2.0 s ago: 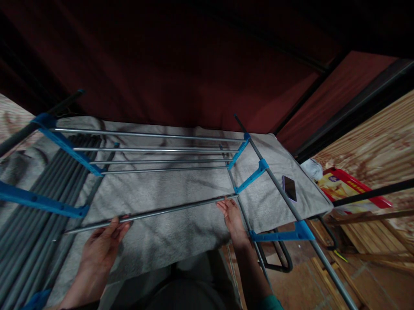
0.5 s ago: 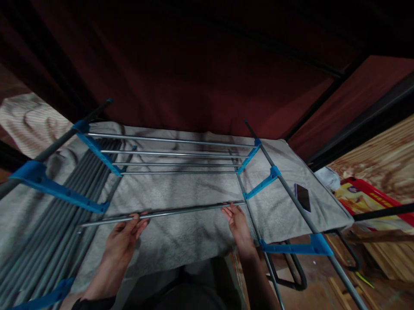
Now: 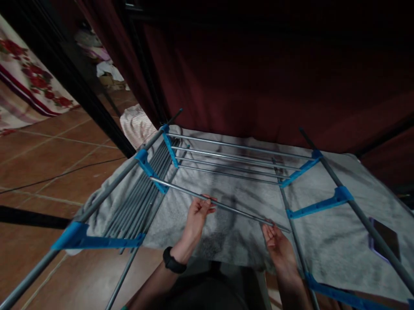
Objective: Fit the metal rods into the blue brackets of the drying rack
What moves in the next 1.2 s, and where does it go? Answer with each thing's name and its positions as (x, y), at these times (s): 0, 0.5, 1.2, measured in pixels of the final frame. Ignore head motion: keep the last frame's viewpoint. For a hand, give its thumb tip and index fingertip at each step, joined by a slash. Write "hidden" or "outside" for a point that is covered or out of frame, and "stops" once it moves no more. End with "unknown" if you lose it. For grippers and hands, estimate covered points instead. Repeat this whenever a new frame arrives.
gray metal rod: (210, 201) (197, 179) (250, 199)
left hand: (212, 199)/(209, 200) (229, 201)/(230, 199) (231, 209)/(243, 196)
right hand: (272, 226)/(276, 225) (252, 221)/(253, 221) (253, 225)/(253, 221)

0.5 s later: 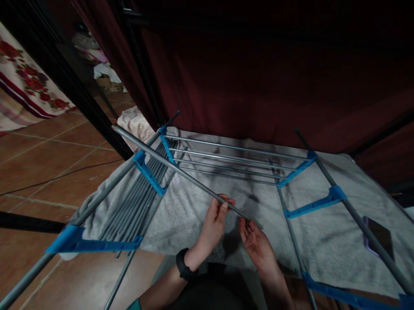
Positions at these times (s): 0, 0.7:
gray metal rod: (194, 181) (246, 199)
left hand: (227, 202)/(227, 200) (228, 209)/(240, 196)

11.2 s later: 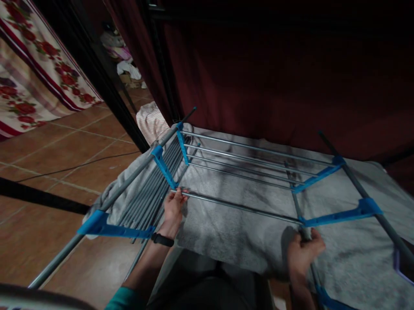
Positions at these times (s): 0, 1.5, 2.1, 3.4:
left hand: (183, 187)/(181, 192) (178, 183)/(175, 181) (179, 185)/(174, 182) (177, 190)/(176, 185)

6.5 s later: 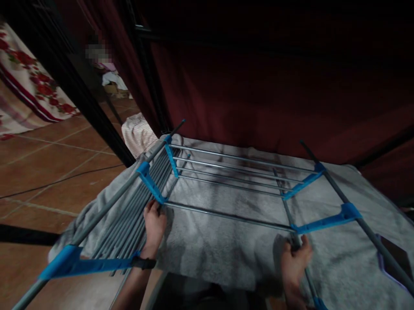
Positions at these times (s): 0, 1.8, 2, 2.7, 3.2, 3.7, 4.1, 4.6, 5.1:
gray metal rod: hidden hidden hidden hidden (245, 184) (220, 216) (219, 231) (214, 229) (228, 232)
left hand: (159, 211)/(160, 202) (148, 193)/(142, 195) unknown

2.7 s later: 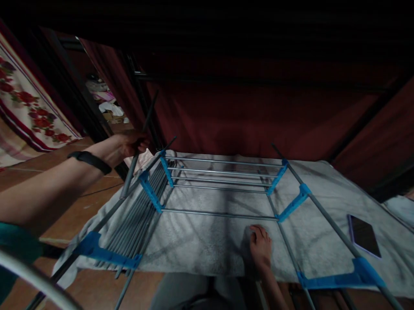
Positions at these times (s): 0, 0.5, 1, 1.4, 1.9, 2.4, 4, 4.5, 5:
gray metal rod: hidden (225, 179) (211, 213) (211, 225) (208, 226) (221, 228) (211, 225) (218, 216) (211, 221)
right hand: (254, 234)/(249, 229) (255, 234)/(249, 228) (256, 209)/(254, 209) (270, 201)/(267, 201) (273, 220)/(275, 225) (286, 237)/(295, 234) (284, 224)/(284, 229) (282, 215)/(278, 220) (284, 227)/(288, 227)

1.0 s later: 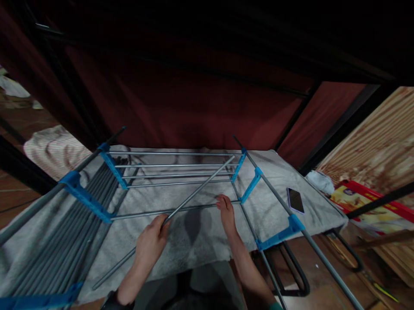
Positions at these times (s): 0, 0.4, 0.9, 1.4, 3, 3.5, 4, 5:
gray metal rod: (176, 211) (176, 223) (172, 226) (188, 224) (176, 224) (182, 212) (175, 219) (197, 179)
left hand: (166, 222)/(169, 219) (159, 232)/(166, 226) (144, 236)/(152, 230) (129, 236)/(135, 231) unknown
right hand: (221, 197)/(219, 198) (232, 188)/(230, 189) (236, 204)/(238, 209) (247, 216)/(253, 212) (244, 206)/(244, 210) (241, 198)/(239, 203) (244, 208)/(247, 208) (217, 219)/(216, 218)

